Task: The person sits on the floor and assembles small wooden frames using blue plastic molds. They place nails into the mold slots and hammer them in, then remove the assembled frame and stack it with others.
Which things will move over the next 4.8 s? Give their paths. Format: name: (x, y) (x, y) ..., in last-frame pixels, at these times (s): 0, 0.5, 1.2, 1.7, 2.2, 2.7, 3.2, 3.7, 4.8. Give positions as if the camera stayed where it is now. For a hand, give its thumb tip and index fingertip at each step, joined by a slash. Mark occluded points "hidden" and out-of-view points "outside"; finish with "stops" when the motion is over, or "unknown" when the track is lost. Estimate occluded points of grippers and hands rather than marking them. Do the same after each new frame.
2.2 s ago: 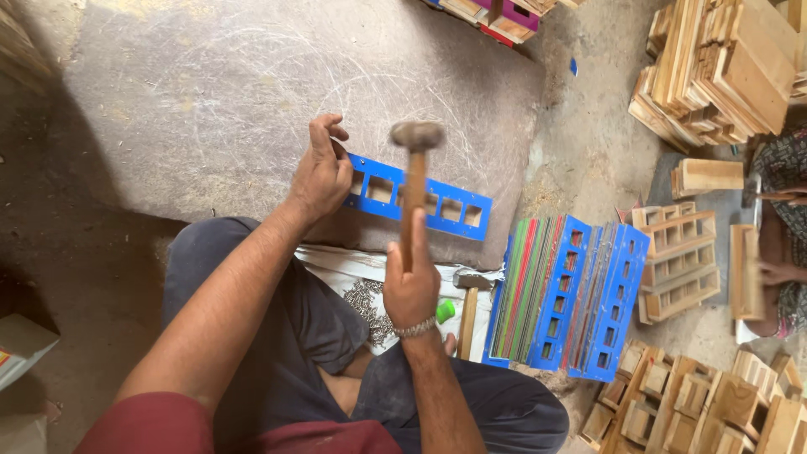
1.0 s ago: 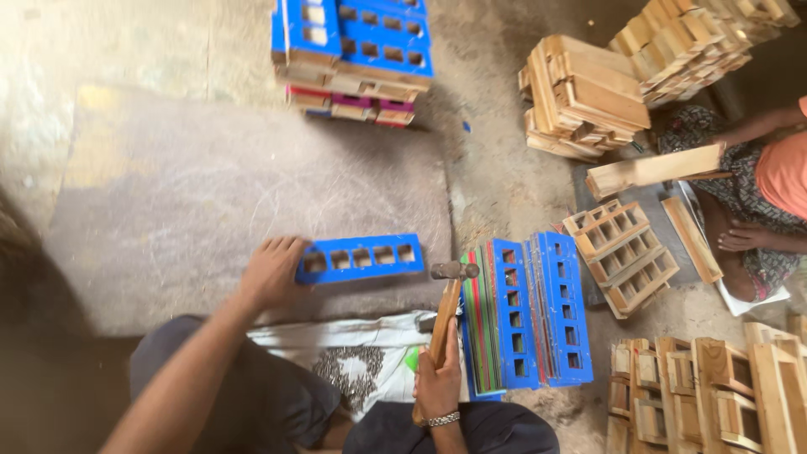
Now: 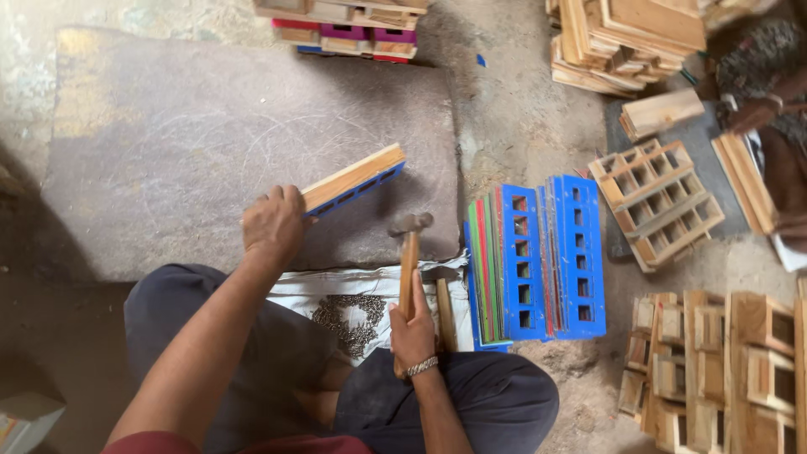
ball-peen hammer with wooden handle: (409, 277) (373, 210) (420, 284) (415, 280) (414, 272) (411, 295) (406, 285) (410, 293) (413, 267)
assembled wooden box with blue slotted top: (347, 183) (347, 183) (341, 197) (373, 195) outside outside stops
long open wooden frame: hidden hidden hidden hidden hidden hidden outside (759, 346) (305, 212)
left hand: (316, 220)/(290, 202) (301, 210)/(288, 203) (302, 257)/(307, 220) (350, 269)/(363, 228) (409, 15)/outside (404, 146)/(415, 108) (387, 320)/(400, 292) (409, 351)/(416, 313) (326, 208)/(325, 197)
right hand: (394, 298)/(424, 262) (363, 250)/(385, 216) (400, 313)/(428, 284) (401, 302)/(426, 279) (398, 300)/(422, 276) (388, 319)/(416, 291) outside (733, 411)/(753, 402) (401, 285)/(400, 288)

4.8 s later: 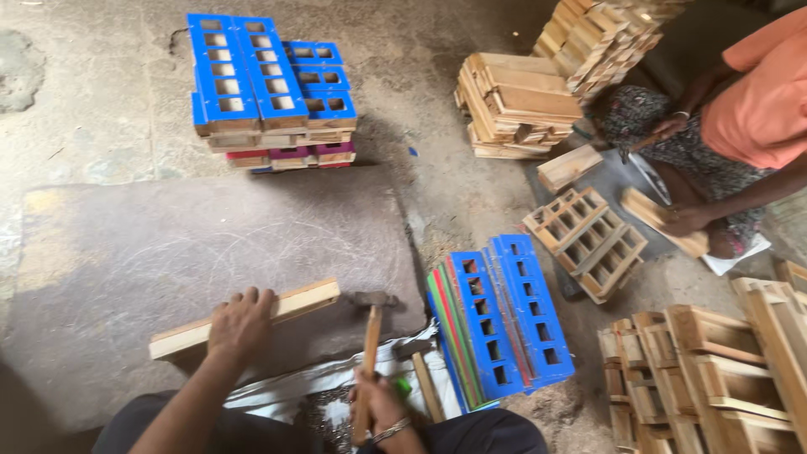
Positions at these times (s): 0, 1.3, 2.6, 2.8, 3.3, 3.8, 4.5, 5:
ball-peen hammer with wooden handle: (369, 351) (383, 385) (295, 358) (330, 366) (393, 382) (382, 407) stops
long open wooden frame: (246, 320) (252, 321) (321, 306) (318, 307) (266, 328) (261, 336) (252, 334) (244, 327)
blue plate with six square holes: (484, 322) (484, 322) (484, 322) (484, 322) (484, 322) (485, 330) (355, 309) (249, 325)
left hand: (267, 312)/(266, 301) (235, 346)/(225, 290) (254, 348)/(248, 324) (252, 344)/(245, 324) (208, 349)/(176, 340) (240, 362)/(248, 354) (218, 336)/(205, 323) (163, 334)/(156, 324)
right hand: (358, 373)/(360, 375) (368, 414)/(367, 400) (273, 407)/(292, 375) (300, 410)/(313, 394) (373, 395)/(381, 389) (477, 362)/(494, 362) (375, 359)/(387, 344) (301, 331)/(323, 296)

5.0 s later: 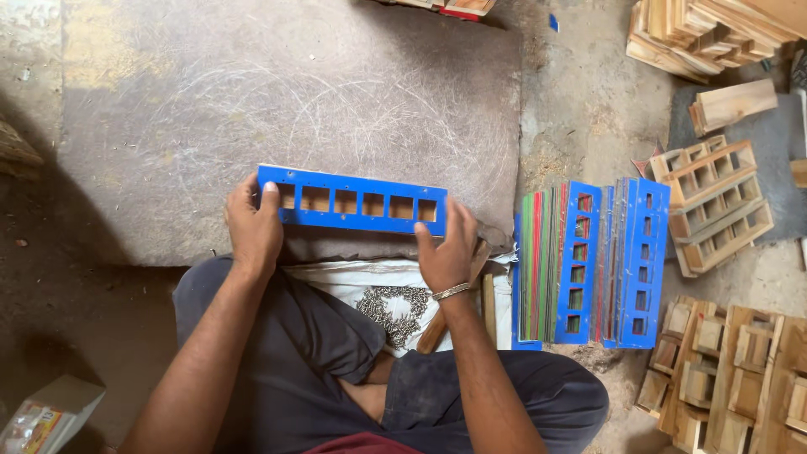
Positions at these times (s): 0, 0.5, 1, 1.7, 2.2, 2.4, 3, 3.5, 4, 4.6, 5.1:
ball-peen hammer with wooden handle: (448, 309) (448, 309) (448, 309) (448, 309) (448, 309) (448, 309) (448, 309) (448, 309) (448, 309) (453, 286) (453, 287)
left hand: (270, 187)/(260, 173) (295, 218)/(240, 150) (274, 210)/(279, 156) (282, 206)/(257, 188) (289, 216)/(268, 214) (285, 213)/(267, 214) (276, 222)/(271, 144) (274, 218)/(279, 161) (309, 225)/(287, 169) (392, 352)/(401, 332) (408, 323)/(408, 313)
right hand: (412, 227)/(444, 197) (429, 243)/(442, 177) (434, 231)/(429, 164) (426, 245)/(474, 190) (418, 252)/(470, 205) (419, 247)/(467, 199) (432, 237)/(428, 169) (435, 235)/(432, 171) (439, 275)/(477, 225) (439, 325)/(474, 303) (445, 320)/(467, 300)

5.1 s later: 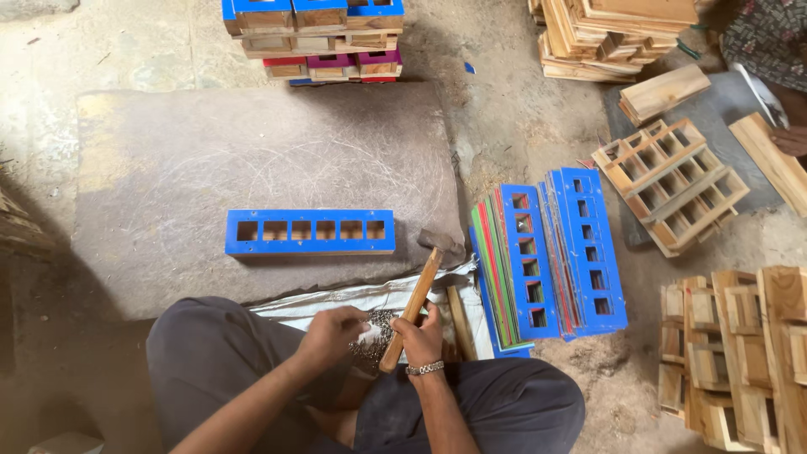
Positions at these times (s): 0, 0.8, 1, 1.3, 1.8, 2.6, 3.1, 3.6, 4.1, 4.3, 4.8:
ball-peen hammer with wooden handle: (417, 296) (414, 297) (416, 301) (424, 300) (425, 268) (404, 252) (406, 249) (402, 247) (414, 236) (430, 248) (408, 246)
left hand: (363, 329)/(364, 321) (356, 207)/(364, 201) (360, 206)/(363, 202) (363, 208)/(365, 204) (364, 209)/(367, 206) (359, 209)/(343, 178) (354, 209)/(338, 174) (347, 208)/(340, 182) stops
right hand: (394, 320)/(420, 300) (389, 310)/(399, 297) (389, 305)/(399, 290) (409, 291)/(406, 280) (398, 290)/(424, 260) (389, 279)/(399, 244) (387, 273)/(398, 238) (386, 270)/(398, 241) (393, 274)/(406, 245) (389, 265)/(404, 239) (382, 275)/(396, 241)

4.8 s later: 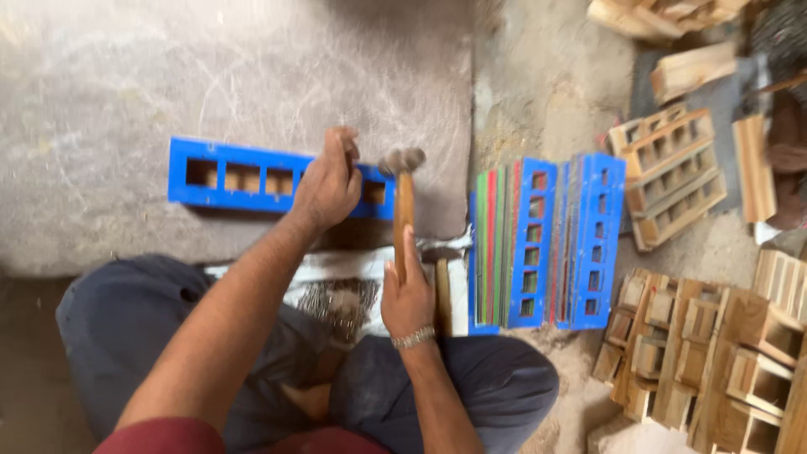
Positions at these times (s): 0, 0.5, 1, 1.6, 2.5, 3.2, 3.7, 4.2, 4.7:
ball-peen hammer with wooden handle: (403, 212) (427, 272) (428, 268) (390, 328) (385, 317) (387, 314) (346, 265) (324, 212) (300, 192)
long open wooden frame: (280, 183) (304, 180) (324, 185) stops
blue plate with six square holes: (280, 179) (304, 176) (324, 182) stops
left hand: (351, 167)/(350, 132) (272, 180)/(266, 122) (230, 211)/(238, 127) (331, 324)/(332, 316) (243, 161)/(250, 154) (260, 152)/(267, 145) (262, 154)/(266, 148) (258, 152)/(256, 132) (256, 148)/(228, 107)
right hand: (387, 265)/(412, 229) (414, 291)/(437, 260) (412, 284)/(439, 256) (374, 353)/(402, 311) (373, 338)/(396, 297) (371, 344)/(399, 299) (332, 327)/(364, 273) (321, 277)/(344, 226) (306, 253)/(319, 200)

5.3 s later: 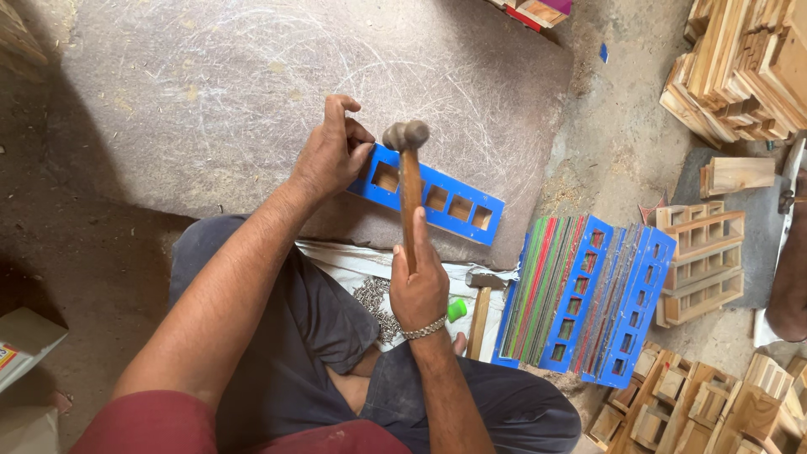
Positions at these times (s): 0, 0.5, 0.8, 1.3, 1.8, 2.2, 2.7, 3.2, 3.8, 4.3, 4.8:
ball-peen hammer with wooden handle: (411, 189) (515, 184) (399, 194) (391, 186) (441, 310) (450, 312) (454, 307) (453, 308) (466, 252) (465, 246) (457, 250)
long open wooden frame: (422, 194) (422, 194) (422, 194) (422, 194) (417, 202) (397, 147) (356, 166) (372, 184) (382, 172) (380, 171) (383, 183)
blue plate with six square holes: (422, 193) (422, 193) (422, 193) (422, 193) (418, 199) (398, 146) (357, 164) (373, 181) (378, 196) (376, 195) (382, 207)
left hand: (365, 140)/(354, 106) (351, 140)/(348, 100) (344, 138)/(344, 106) (346, 139)/(343, 110) (370, 206)/(395, 145) (389, 252)/(379, 193) (383, 182)/(375, 127) (387, 219)/(392, 166) (409, 215)/(400, 177) (402, 216)/(395, 172) (388, 228)/(385, 168)
right hand: (395, 247)/(424, 204) (445, 256)/(470, 234) (408, 243)/(435, 210) (386, 248)/(405, 205) (415, 348)/(450, 318) (426, 334)/(464, 306) (429, 330)/(462, 302) (433, 329)/(465, 303) (441, 310)/(476, 276) (442, 300)/(473, 261) (435, 300)/(465, 259)

